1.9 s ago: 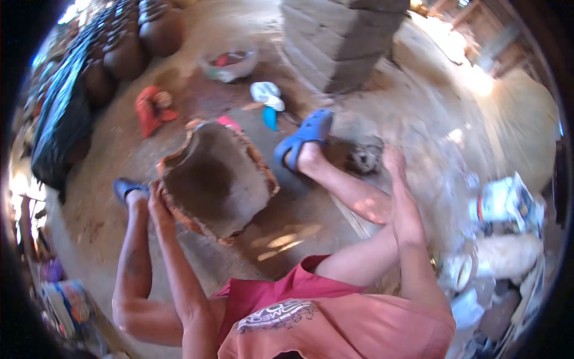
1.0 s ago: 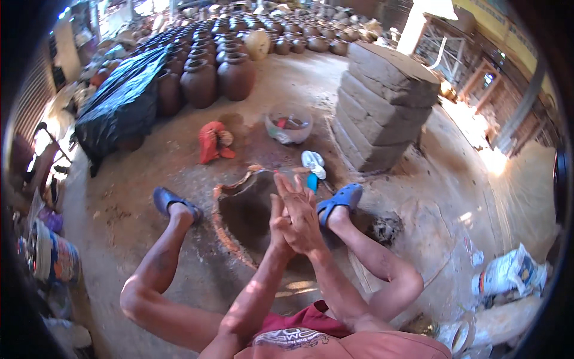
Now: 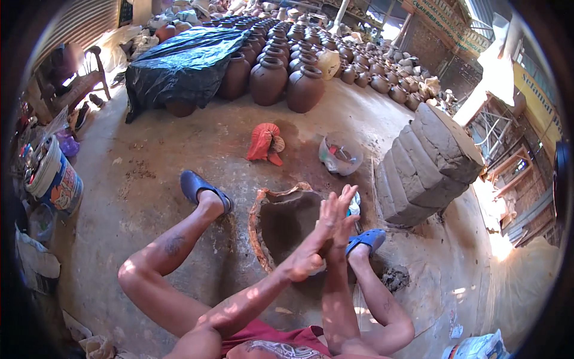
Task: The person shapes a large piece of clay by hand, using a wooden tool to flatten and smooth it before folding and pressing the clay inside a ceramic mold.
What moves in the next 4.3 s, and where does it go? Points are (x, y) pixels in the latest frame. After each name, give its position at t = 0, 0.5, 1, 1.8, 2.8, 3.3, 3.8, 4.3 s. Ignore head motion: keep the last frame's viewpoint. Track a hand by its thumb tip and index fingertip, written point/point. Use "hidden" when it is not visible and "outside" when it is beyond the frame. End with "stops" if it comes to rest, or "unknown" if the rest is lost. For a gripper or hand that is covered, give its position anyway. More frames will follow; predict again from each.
clay-lined ceramic mold: (287, 226) (287, 226) (287, 226) (292, 237) stops
small rolled lump of clay: (323, 246) (317, 235) (310, 229) (273, 199) (281, 198) (282, 198) (283, 198) (289, 198)
left hand: (317, 267)/(333, 195) (298, 214)/(323, 201) (292, 199)/(300, 188) (253, 200)/(256, 204) (254, 200)/(258, 200) stops
right hand: (357, 226)/(346, 193) (330, 211)/(350, 184) (309, 242)/(308, 223) (277, 206)/(274, 194) (287, 206)/(282, 196) (295, 207)/(289, 196) (295, 202)/(293, 196) (301, 193)/(318, 172)

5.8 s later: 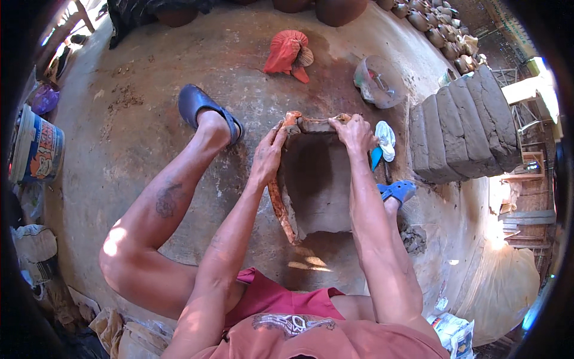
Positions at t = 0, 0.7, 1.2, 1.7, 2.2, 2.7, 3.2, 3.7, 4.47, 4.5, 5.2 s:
clay-lined ceramic mold: (320, 177) (318, 181) (313, 180) (327, 179) (319, 182) (318, 180) (307, 179) (308, 177) (320, 177) stops
teal plastic scraper: (376, 157) (376, 157) (376, 157) (376, 157) (376, 157) (376, 157) (383, 161) (390, 131) (396, 70) (399, 68) (337, 128)
left hand: (283, 130)/(281, 125) (281, 130)/(283, 129) (274, 131)/(279, 131) (295, 132)/(295, 128) (275, 133)/(282, 130) (271, 131)/(274, 129) (254, 132)/(261, 136) (256, 135)/(257, 139) (267, 147)/(271, 146) (270, 146)/(273, 147) (273, 137)/(282, 137)
right hand: (331, 121)/(348, 121) (333, 152)/(333, 117) (306, 131)/(312, 102) (344, 138)/(347, 138) (313, 126)/(309, 134) (442, 202)/(446, 207) (379, 169)/(377, 160) (384, 140)/(384, 138) (398, 81)/(398, 78) (400, 80)/(402, 77) (334, 142)/(336, 133)

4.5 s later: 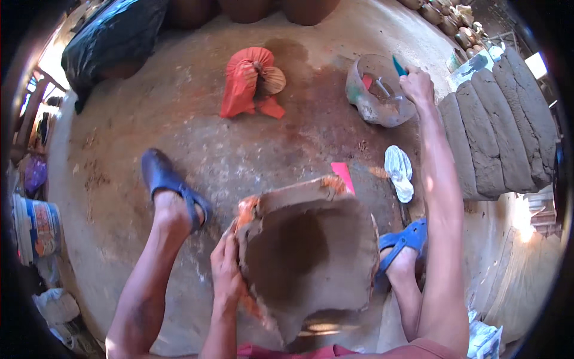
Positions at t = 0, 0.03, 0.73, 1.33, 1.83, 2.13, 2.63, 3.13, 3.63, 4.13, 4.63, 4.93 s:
clay-lined ceramic mold: (305, 258) (307, 259) (304, 260) (306, 258) (309, 255) (304, 252) (306, 256) (313, 258) (327, 260) (330, 267) (328, 264) (337, 269)
teal plastic scraper: (399, 67) (403, 63) (307, 216) (272, 235) (260, 280) (294, 323) (267, 267) (305, 246) (317, 240) (328, 234) (339, 242) (347, 247)
left hand: (227, 236)/(237, 225) (231, 234)/(240, 224) (234, 219)/(249, 210) (229, 222)/(241, 215) (234, 211)/(245, 206) (229, 209)/(239, 200) (238, 216)/(251, 203) (250, 211)/(259, 193) (278, 204)/(282, 186) (295, 206)/(288, 185) (292, 202)/(286, 185) (305, 204)/(298, 186)
right hand: (403, 78)/(403, 73) (407, 77)/(408, 72) (320, 205)/(322, 194) (288, 216)/(283, 205) (281, 264)/(267, 256) (312, 295)/(298, 293) (294, 255)/(282, 245) (332, 221)/(324, 210) (324, 270)/(322, 261) (349, 218)/(342, 209) (343, 297)/(339, 289) (368, 225)/(360, 214)

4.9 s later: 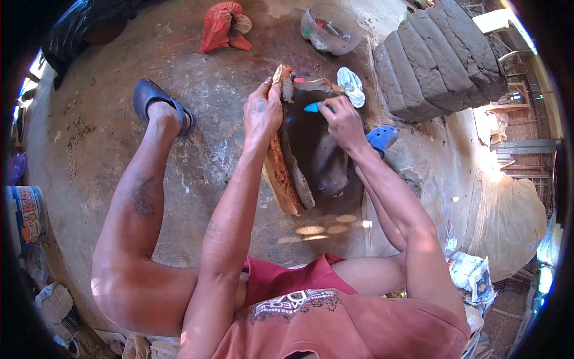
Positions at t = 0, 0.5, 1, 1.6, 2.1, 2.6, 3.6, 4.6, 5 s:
clay-lined ceramic mold: (309, 144) (303, 145) (306, 144) (303, 143) (299, 145) (285, 147) stops
teal plastic scraper: (313, 108) (312, 168) (302, 104) hidden hidden (251, 97) (295, 118) (242, 131) (258, 173)
strip of excess clay: hidden hidden hidden hidden hidden hidden hidden (229, 99) (245, 187)
left hand: (278, 83)/(271, 81) (273, 85)/(267, 84) (272, 85)/(266, 84) (263, 88)/(260, 87) (246, 98)/(251, 96) (224, 108)/(231, 102) (218, 100)/(215, 93) (237, 107)/(229, 89) (241, 187)/(224, 174)
right hand: (329, 115)/(321, 106) (328, 170)/(323, 167) (319, 113)/(311, 105) (325, 193)/(325, 192) (288, 196)/(288, 191) (261, 110)/(260, 99) (292, 129)/(296, 126) (248, 130)/(244, 123) (263, 171)/(258, 167)

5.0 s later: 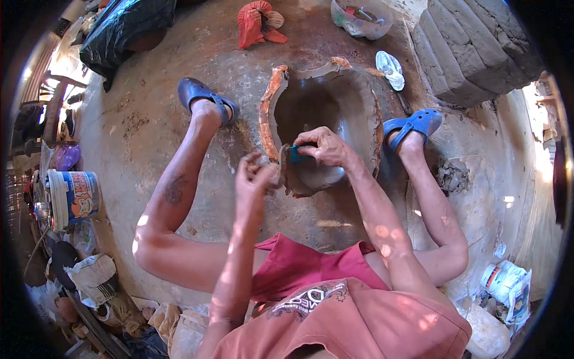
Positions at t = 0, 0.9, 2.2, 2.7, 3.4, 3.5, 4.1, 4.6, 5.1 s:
teal plastic scraper: (295, 153) (348, 193) (360, 139) (339, 110) (329, 108) (321, 102) (343, 100) (277, 100) hidden
strip of excess clay: (282, 167) (465, 193) hidden hidden hidden hidden hidden hidden hidden
long strip of excess clay: hidden hidden (375, 125) (364, 96) (363, 84) (360, 71) (300, 52) (291, 55) (457, 109)
left hand: (273, 165)/(261, 154) (448, 156)/(434, 125) (364, 117)/(379, 108) (360, 96)/(365, 90) (360, 86)/(363, 80) (358, 73)/(359, 67) (288, 44)/(286, 40) (264, 39)/(261, 37) (446, 110)/(439, 89)
right hand: (299, 152)/(295, 149) (370, 198)/(370, 191) (371, 135)/(363, 139) (345, 104)/(337, 105) (340, 98)/(332, 98) (330, 90)/(324, 94) (339, 102)/(335, 109) (280, 89)/(277, 97) (424, 137)/(415, 132)

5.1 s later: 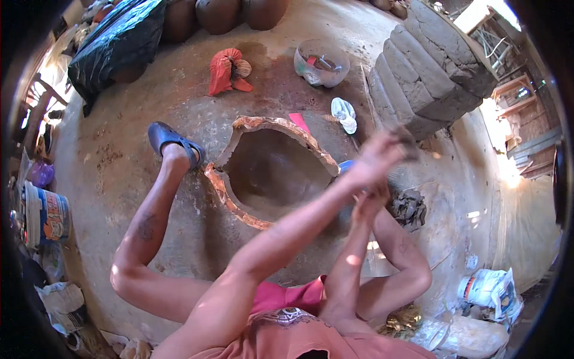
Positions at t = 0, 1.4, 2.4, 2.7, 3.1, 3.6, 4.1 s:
teal plastic scraper: hidden (237, 186) (294, 175) (360, 126) (334, 154) stops
short strip of excess clay: hidden (235, 202) (246, 221) (268, 251) (304, 203) (541, 265) hidden
left hand: (394, 147)/(387, 129) (224, 203)/(228, 199) (259, 226)/(262, 230) (260, 245)/(261, 246) (304, 213)/(296, 197) (215, 108)/(212, 83) (192, 82)/(187, 67)
right hand: (377, 173)/(369, 170) (224, 209)/(233, 206) (274, 196)/(279, 183) (355, 139)/(368, 128) (304, 212)/(302, 201) (540, 259)/(548, 251) (382, 177)/(388, 155)

